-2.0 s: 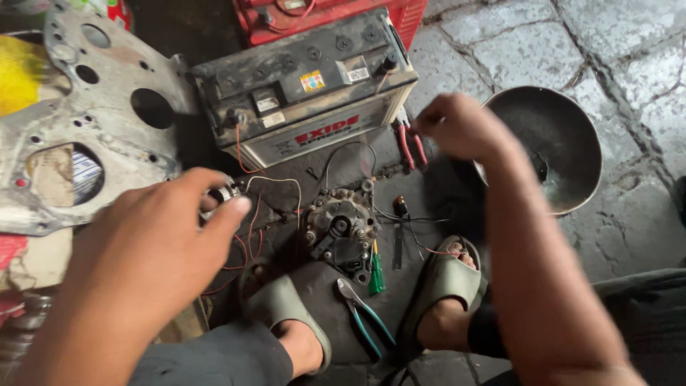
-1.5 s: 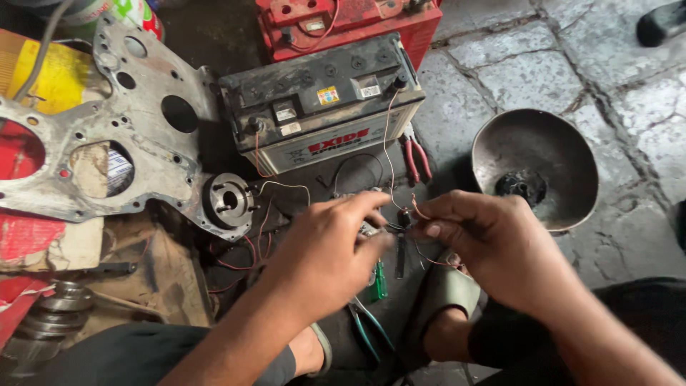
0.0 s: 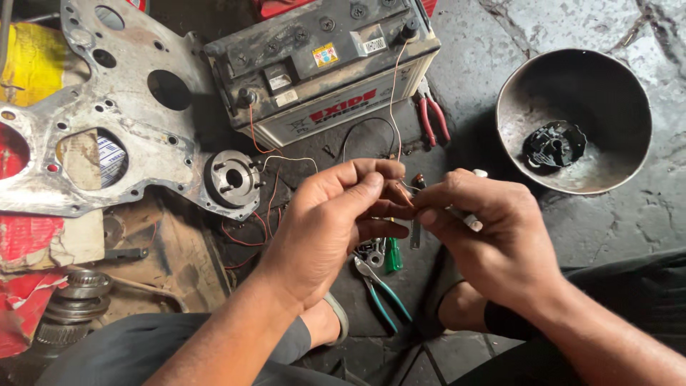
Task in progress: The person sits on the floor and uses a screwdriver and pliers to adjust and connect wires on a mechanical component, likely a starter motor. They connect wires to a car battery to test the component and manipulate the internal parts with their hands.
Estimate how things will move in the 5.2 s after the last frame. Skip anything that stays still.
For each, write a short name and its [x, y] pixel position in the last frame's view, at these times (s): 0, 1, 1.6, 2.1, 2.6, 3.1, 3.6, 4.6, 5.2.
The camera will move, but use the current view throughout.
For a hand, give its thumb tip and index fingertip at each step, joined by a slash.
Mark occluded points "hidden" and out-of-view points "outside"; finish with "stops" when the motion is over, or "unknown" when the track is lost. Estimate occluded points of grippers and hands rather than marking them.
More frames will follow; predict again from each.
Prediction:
thin pale battery lead wire: [398, 139] [420, 148] [393, 140] [423, 147] [400, 145] [417, 150] [420, 152] [423, 148] [413, 152]
left hand: [374, 178]/[399, 178] [402, 198]/[395, 210] [404, 195]/[414, 189] [395, 220]/[394, 254] [400, 233]/[409, 205] [391, 206]/[375, 203] [394, 264]/[391, 260] [383, 259]/[381, 265] [399, 233]/[385, 267]
right hand: [424, 219]/[418, 207] [432, 230]/[425, 217] [431, 196]/[429, 216] [422, 242]/[420, 232] [432, 206]/[436, 238] [425, 227]/[424, 220] [430, 249]/[432, 238] [431, 256]/[432, 249] [422, 245]/[416, 235]

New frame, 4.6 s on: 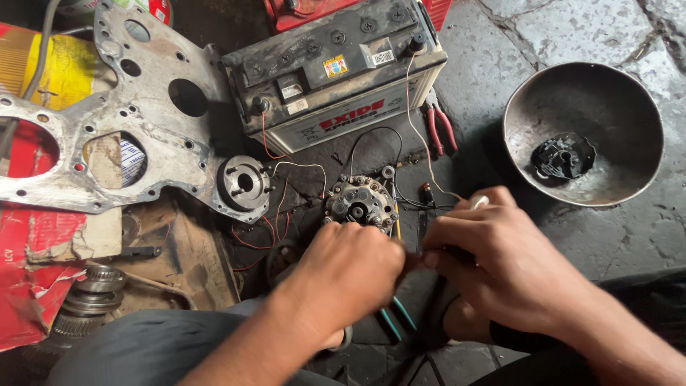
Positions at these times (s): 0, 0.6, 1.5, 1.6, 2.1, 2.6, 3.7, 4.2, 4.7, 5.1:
thin pale battery lead wire: [428, 155] [415, 159] [422, 163] [425, 166] [419, 159] [400, 164] [401, 172] [405, 172] [409, 176] [409, 170]
left hand: [384, 264]/[382, 270] [399, 237]/[385, 270] [358, 241]/[358, 233] [357, 240]/[361, 228] [350, 238]/[358, 218] [347, 243]/[355, 227] [343, 242]/[350, 228] [347, 245]/[355, 228] [352, 244]/[359, 229] [362, 243]/[368, 228]
right hand: [431, 261]/[432, 254] [422, 249]/[415, 239] [426, 205]/[424, 208] [423, 207]/[422, 211] [402, 209]/[404, 202] [375, 232]/[375, 227] [368, 255]/[362, 246] [375, 250]/[366, 242] [373, 252]/[372, 241] [384, 237]/[386, 227]

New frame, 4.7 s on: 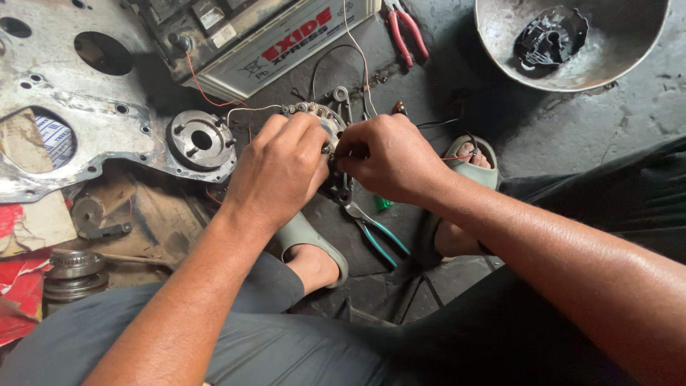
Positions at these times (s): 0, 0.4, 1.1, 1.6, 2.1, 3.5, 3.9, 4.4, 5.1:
thin pale battery lead wire: [366, 75] [365, 68] [356, 67] [357, 66] [359, 64] [352, 70] [356, 74] [364, 72] [360, 65]
left hand: [319, 162]/[321, 143] [329, 158]/[330, 141] [332, 154]/[333, 136] [329, 156]/[335, 135] [324, 148]/[329, 138] [326, 158]/[326, 146] [323, 157]/[321, 147] [330, 166]/[329, 151] [353, 146]/[336, 155]
right hand: [343, 166]/[341, 156] [351, 149]/[353, 138] [349, 156]/[345, 146] [354, 158]/[346, 145] [355, 154]/[352, 142] [353, 150]/[344, 138] [348, 160]/[342, 147] [355, 161]/[350, 148] [384, 158]/[375, 152]

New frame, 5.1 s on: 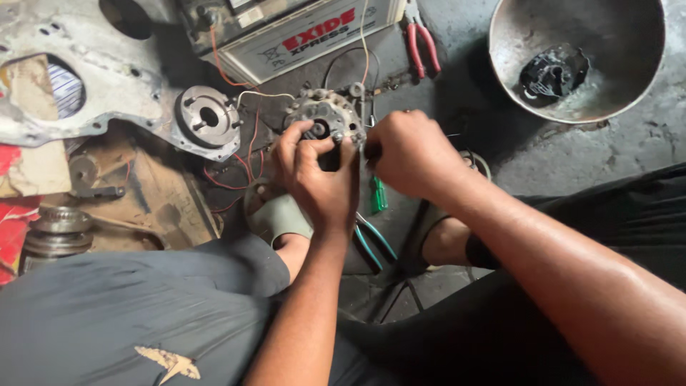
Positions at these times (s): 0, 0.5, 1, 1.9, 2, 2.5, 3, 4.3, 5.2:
thin pale battery lead wire: [367, 64] [369, 53] [371, 52] [373, 41] [374, 43] [364, 39] [370, 53] [362, 41] [370, 54]
left hand: [349, 140]/[331, 147] [346, 136]/[334, 144] [348, 143]/[334, 145] [349, 136]/[334, 132] [348, 134]/[331, 132] [340, 135]/[315, 137] [340, 140]/[317, 141] [339, 144]/[318, 148] [236, 156]/[222, 152]
right hand: [377, 157]/[369, 151] [350, 142]/[354, 134] [348, 143]/[361, 138] [359, 134]/[374, 128] [362, 138]/[378, 135] [349, 145]/[354, 131] [351, 148]/[374, 142] [344, 148]/[354, 129] [423, 95]/[442, 81]

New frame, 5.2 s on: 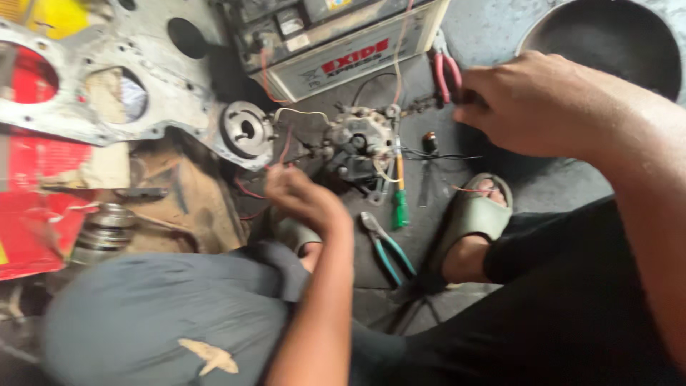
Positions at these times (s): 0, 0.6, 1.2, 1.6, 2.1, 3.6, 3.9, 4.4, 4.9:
loose white wire: [320, 115] [329, 112] [303, 157] [352, 214] [299, 245] [281, 268] [364, 254] [408, 147] [441, 190]
left hand: [281, 163]/[266, 159] [335, 184]/[326, 171] [305, 222]/[308, 212] [259, 252]/[264, 246] [244, 238]/[254, 217] [337, 198]/[334, 215] [364, 179]/[370, 181] [407, 184]/[410, 174] [404, 208]/[395, 218]
right hand: [462, 114]/[479, 102] [507, 118]/[522, 85] [480, 131]/[490, 98] [463, 211]/[438, 200] [346, 300]/[308, 285] [360, 304]/[329, 280] [397, 160]/[381, 166] [414, 153]/[409, 144] [420, 128]/[425, 115]

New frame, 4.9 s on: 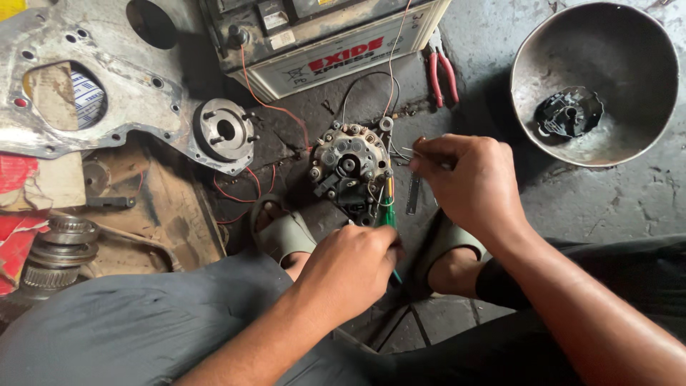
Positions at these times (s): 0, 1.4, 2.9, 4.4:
loose white wire: [432, 223] [423, 233] [418, 234] [414, 240]
left hand: [394, 249]/[384, 256] [388, 274]/[375, 278] [384, 278]/[372, 280] [380, 282]/[369, 284]
right hand: [413, 161]/[419, 145] [405, 147]/[407, 154] [407, 144]/[407, 152] [399, 156]/[400, 165]

